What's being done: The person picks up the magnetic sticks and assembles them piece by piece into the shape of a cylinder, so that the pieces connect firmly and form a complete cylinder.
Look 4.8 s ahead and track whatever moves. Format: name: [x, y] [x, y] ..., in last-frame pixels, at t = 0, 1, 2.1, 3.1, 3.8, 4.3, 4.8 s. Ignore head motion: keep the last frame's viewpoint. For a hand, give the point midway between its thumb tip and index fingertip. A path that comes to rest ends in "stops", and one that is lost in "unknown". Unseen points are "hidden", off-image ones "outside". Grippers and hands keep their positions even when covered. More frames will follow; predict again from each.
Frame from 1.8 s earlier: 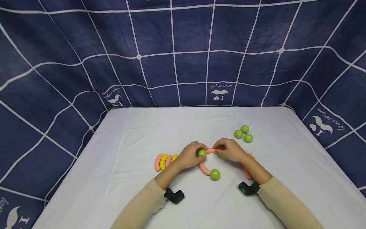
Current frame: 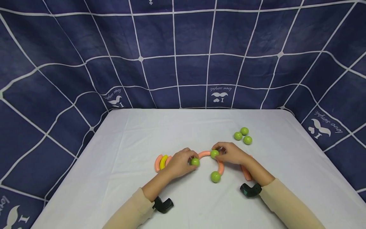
yellow curved magnetic stick: hidden hidden [175, 167] [180, 161] [190, 161] [193, 161] [193, 161]
left hand: [196, 165] [197, 153] [176, 158] [179, 161] [190, 159] stops
right hand: [212, 156] [217, 161] stops

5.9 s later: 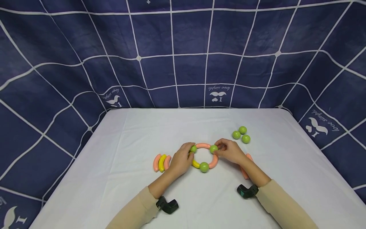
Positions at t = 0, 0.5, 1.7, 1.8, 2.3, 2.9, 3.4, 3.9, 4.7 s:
pink straight magnetic stick: [249, 157] [249, 157] [249, 157] [252, 165] [254, 165] [253, 161] [246, 159] [235, 156] [217, 157]
right hand: [213, 150] [214, 146] [251, 161] [251, 162] [252, 165] [252, 159] [244, 155] [235, 153] [217, 156]

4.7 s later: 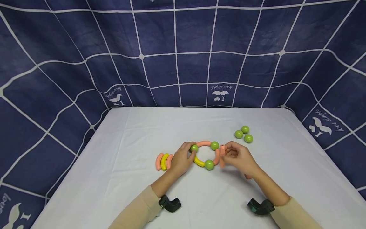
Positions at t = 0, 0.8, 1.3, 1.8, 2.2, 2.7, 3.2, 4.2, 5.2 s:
yellow curved magnetic stick: [198, 162] [198, 162] [198, 162] [200, 163] [200, 163] [201, 164] [198, 157] [201, 142] [201, 143]
pink straight magnetic stick: [222, 156] [213, 155] [211, 156] [210, 156] [211, 156] [211, 155] [208, 156] [196, 143] [194, 141]
left hand: [194, 148] [194, 148] [194, 148] [198, 152] [205, 161] [211, 166] [208, 164] [193, 150] [193, 147]
right hand: [220, 156] [212, 156] [210, 156] [216, 152] [217, 145] [212, 144] [216, 147] [215, 160] [223, 160]

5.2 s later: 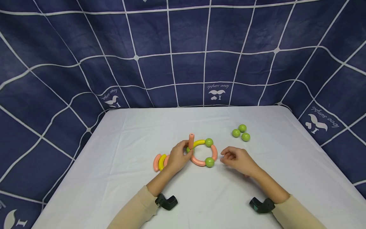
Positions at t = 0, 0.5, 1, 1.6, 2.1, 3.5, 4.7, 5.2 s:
pink straight magnetic stick: [248, 165] [248, 165] [248, 165] [252, 163] [249, 159] [213, 153] stops
left hand: [190, 147] [190, 148] [190, 148] [190, 148] [190, 148] [190, 148] [190, 149] [186, 155]
right hand: [220, 160] [237, 157] [247, 158] [249, 161] [246, 156] [212, 152] [215, 157] [217, 147]

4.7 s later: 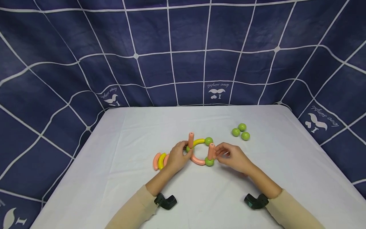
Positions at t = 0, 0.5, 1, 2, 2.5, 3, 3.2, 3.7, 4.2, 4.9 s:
yellow curved magnetic stick: [198, 141] [198, 141] [198, 141] [203, 142] [208, 143] [210, 145] [211, 145] [212, 147] stops
pink straight magnetic stick: [191, 140] [191, 141] [190, 141] [194, 138] [198, 134] [201, 132] [202, 132] [205, 131] stops
pink straight magnetic stick: [211, 152] [211, 152] [211, 152] [208, 154] [200, 153] [194, 149] [193, 148] [191, 144] stops
pink straight magnetic stick: [245, 175] [245, 175] [245, 175] [245, 175] [245, 175] [245, 175] [245, 175] [245, 175] [245, 175] [243, 165]
left hand: [190, 148] [186, 153] [200, 160] [207, 163] [200, 161] [194, 158] [193, 155] [190, 151] stops
right hand: [214, 156] [216, 146] [208, 140] [211, 145] [215, 152] [215, 157] [215, 158] [214, 161] [227, 155] [238, 160]

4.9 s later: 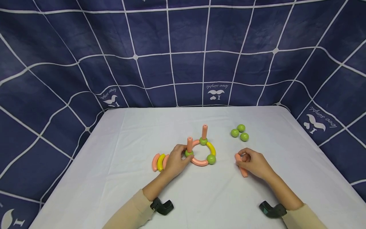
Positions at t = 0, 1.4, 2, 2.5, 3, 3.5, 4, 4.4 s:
yellow curved magnetic stick: [212, 148] [213, 154] [215, 155] [215, 156] [215, 156] [216, 157] stops
pink straight magnetic stick: [205, 132] [208, 136] [208, 136] [208, 136] [208, 135] [209, 136] stops
pink straight magnetic stick: [241, 165] [224, 154] [212, 154] [211, 155] stops
right hand: [237, 160] [221, 152] [212, 153] [211, 154] [212, 157] [213, 148] [208, 145] [209, 146]

